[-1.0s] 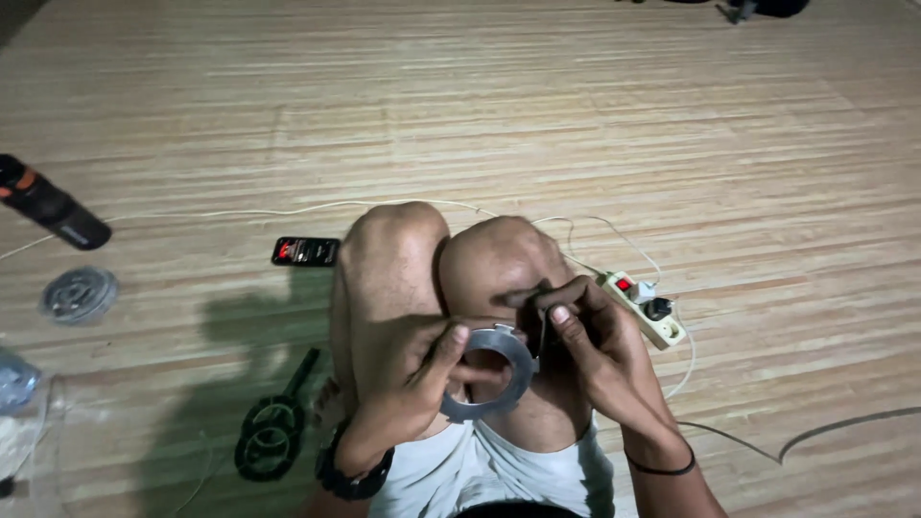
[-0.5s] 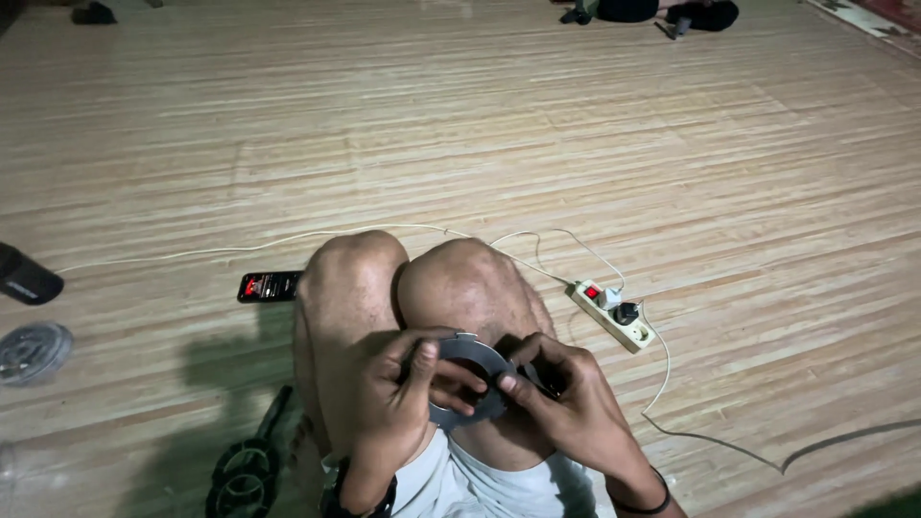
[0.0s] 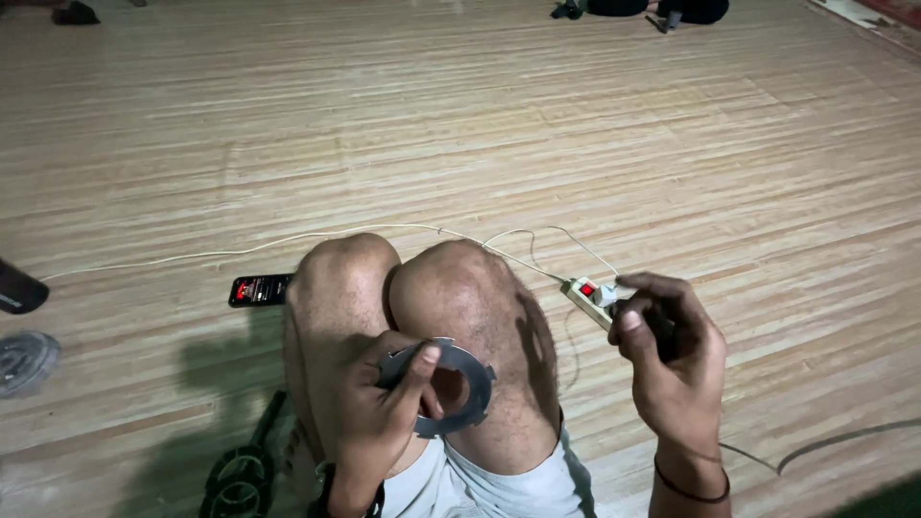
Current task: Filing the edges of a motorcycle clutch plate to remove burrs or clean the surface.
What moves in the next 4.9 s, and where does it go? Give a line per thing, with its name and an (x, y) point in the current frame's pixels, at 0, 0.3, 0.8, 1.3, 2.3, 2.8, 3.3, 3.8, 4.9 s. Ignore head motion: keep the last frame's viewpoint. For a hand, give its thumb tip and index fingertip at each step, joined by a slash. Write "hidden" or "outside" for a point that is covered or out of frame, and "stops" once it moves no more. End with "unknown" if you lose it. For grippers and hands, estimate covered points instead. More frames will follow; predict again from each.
silver metal clutch plate ring: (443, 387) (473, 369) (496, 361) (465, 364) (460, 358) (460, 343) (461, 344) (464, 345) (456, 349)
small dark piece of sandpaper: (651, 325) (539, 376) (568, 353) (531, 360) (540, 344) (563, 341) (531, 341) (530, 347) (514, 342)
left hand: (440, 353)/(448, 366) (468, 336)/(471, 343) (463, 375)/(454, 365) (436, 341)/(422, 364) (426, 327)/(421, 357) (426, 308)/(417, 330) (455, 342)/(417, 304) (504, 391)/(429, 307) (498, 384)/(432, 313)
right hand: (543, 361)/(543, 319) (510, 368)/(518, 369) (532, 343)/(535, 366) (495, 356)/(499, 372) (512, 343)/(510, 325) (538, 331)/(509, 263) (511, 339)/(498, 305) (510, 354)/(517, 339) (496, 340)/(505, 337)

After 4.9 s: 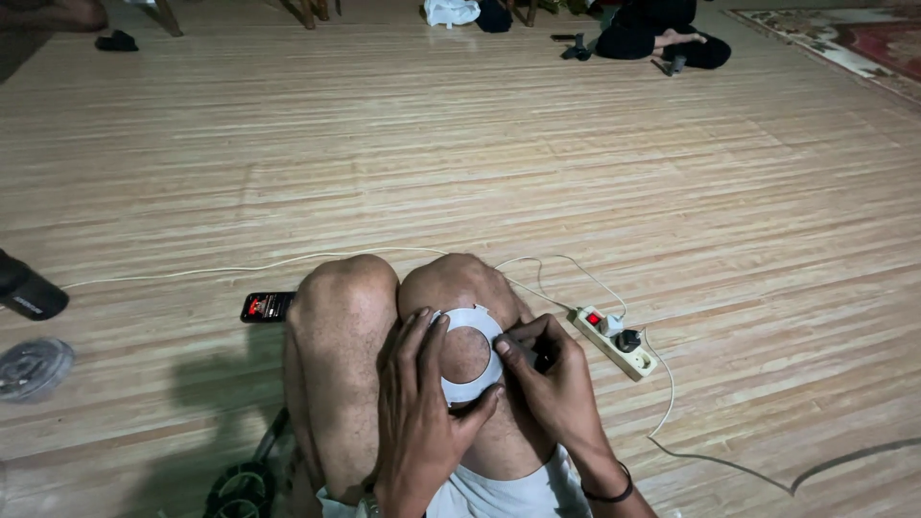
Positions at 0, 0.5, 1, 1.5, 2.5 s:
small dark piece of sandpaper: (518, 350) (525, 343) (516, 376) (507, 390) (517, 357)
right hand: (500, 347)/(509, 346) (511, 345)/(525, 352) (506, 374)/(528, 319) (498, 386)/(525, 322) (508, 359)/(538, 305)

